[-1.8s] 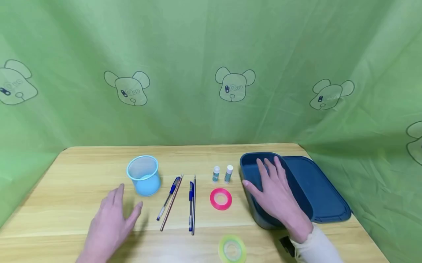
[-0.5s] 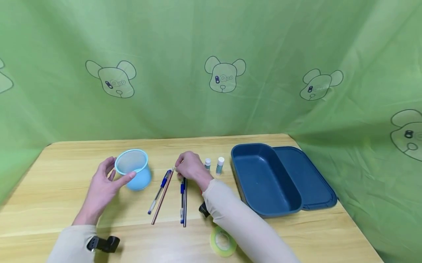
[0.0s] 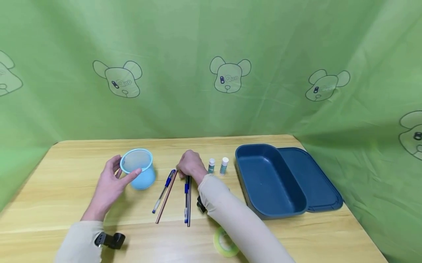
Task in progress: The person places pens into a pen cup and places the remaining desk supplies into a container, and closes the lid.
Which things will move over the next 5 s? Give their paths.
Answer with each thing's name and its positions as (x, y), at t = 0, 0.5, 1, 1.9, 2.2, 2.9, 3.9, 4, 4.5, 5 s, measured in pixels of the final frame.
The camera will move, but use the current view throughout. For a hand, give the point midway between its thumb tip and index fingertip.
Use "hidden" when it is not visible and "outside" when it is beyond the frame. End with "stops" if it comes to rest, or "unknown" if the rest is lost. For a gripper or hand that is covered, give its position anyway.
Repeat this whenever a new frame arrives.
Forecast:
red pencil: (167, 196) (167, 196) (175, 197) (177, 181) (171, 170) (166, 150) (157, 146) (156, 147) (152, 153) (150, 157)
right hand: (189, 169) (190, 169) (190, 168) (186, 150) (186, 140) (187, 124) (180, 124) (179, 126) (174, 131) (172, 137)

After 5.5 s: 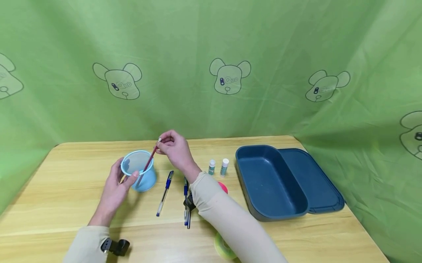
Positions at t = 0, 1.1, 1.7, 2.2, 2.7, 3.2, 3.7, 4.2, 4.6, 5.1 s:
blue-capped pen: (165, 193) (165, 193) (165, 193) (173, 194) (173, 196) (173, 187) (167, 171) (166, 160) (165, 151) (160, 144)
right hand: (169, 142) (182, 167) (182, 173) (185, 172) (183, 174) (182, 164) (183, 147) (185, 139) (187, 132) (184, 126)

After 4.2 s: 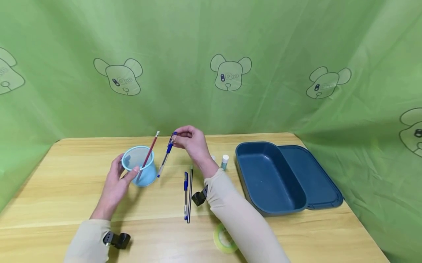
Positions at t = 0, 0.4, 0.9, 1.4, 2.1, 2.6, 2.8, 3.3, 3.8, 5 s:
blue-capped pen: (166, 156) (166, 147) (160, 140) (153, 146) (149, 154) (148, 160) stops
right hand: (185, 135) (187, 128) (184, 123) (175, 129) (168, 137) (167, 143) (166, 145) (166, 147) (176, 146) (196, 165)

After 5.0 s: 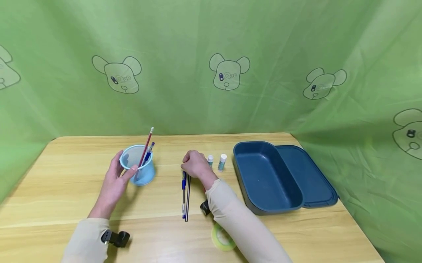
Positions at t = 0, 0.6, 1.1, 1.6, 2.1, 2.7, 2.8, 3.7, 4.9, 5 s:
blue-capped pen: (184, 194) (183, 194) (181, 197) (180, 194) (180, 189) (175, 174) (174, 174) (166, 143) (152, 147) (151, 149)
right hand: (194, 164) (195, 171) (189, 172) (185, 169) (185, 163) (184, 148) (184, 147) (187, 123) (172, 126) (171, 128)

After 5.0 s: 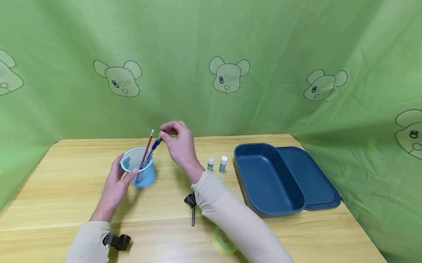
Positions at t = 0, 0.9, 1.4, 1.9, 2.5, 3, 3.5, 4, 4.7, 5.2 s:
blue-capped pen: (152, 152) (147, 160) stops
dark striped pencil: (194, 202) (194, 202) (194, 202) (194, 202) (194, 202) (194, 202) (194, 198) (196, 199) (190, 188) (187, 183)
right hand: (172, 131) (166, 143) (168, 146) (178, 148) (196, 165) (206, 172) (207, 174) (203, 176) (196, 171) (192, 162)

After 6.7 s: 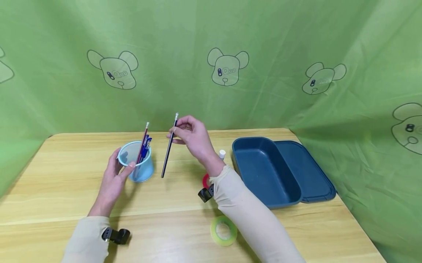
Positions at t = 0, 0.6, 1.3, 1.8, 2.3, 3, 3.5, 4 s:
dark striped pencil: (169, 146) (166, 137) (162, 132) (155, 140) (149, 149) (148, 154) stops
right hand: (184, 127) (183, 120) (181, 116) (174, 126) (166, 135) (166, 142) (171, 145) (197, 151)

